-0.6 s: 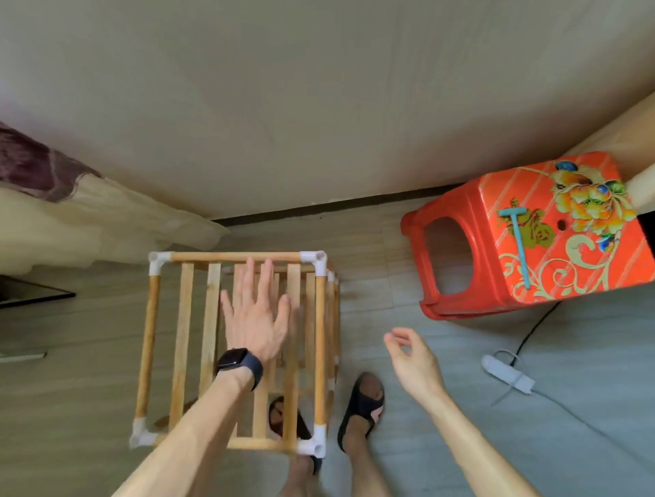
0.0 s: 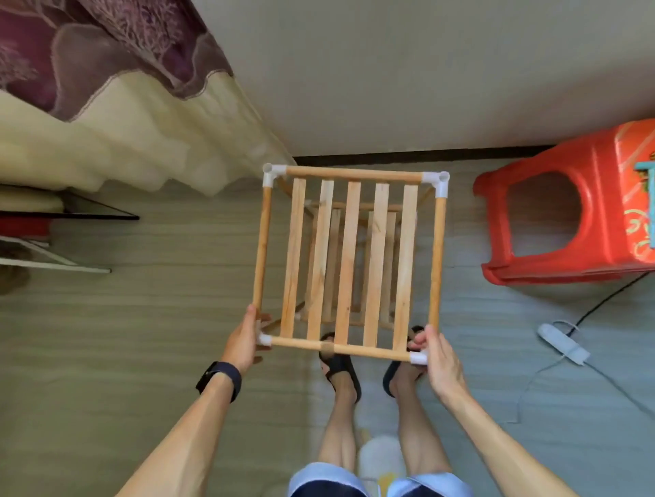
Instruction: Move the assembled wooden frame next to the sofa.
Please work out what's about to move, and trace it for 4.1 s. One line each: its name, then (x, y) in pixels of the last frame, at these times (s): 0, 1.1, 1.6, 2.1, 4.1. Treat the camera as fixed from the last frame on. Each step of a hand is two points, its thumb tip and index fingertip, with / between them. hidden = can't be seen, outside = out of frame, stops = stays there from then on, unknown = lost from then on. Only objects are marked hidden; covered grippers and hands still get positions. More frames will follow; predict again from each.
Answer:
wooden slatted shelf frame: (350, 263) (597, 356) outside hidden outside
left hand: (249, 304)/(274, 321) (445, 306)/(430, 296) outside outside outside
right hand: (428, 325)/(413, 345) outside/(634, 444) outside outside outside

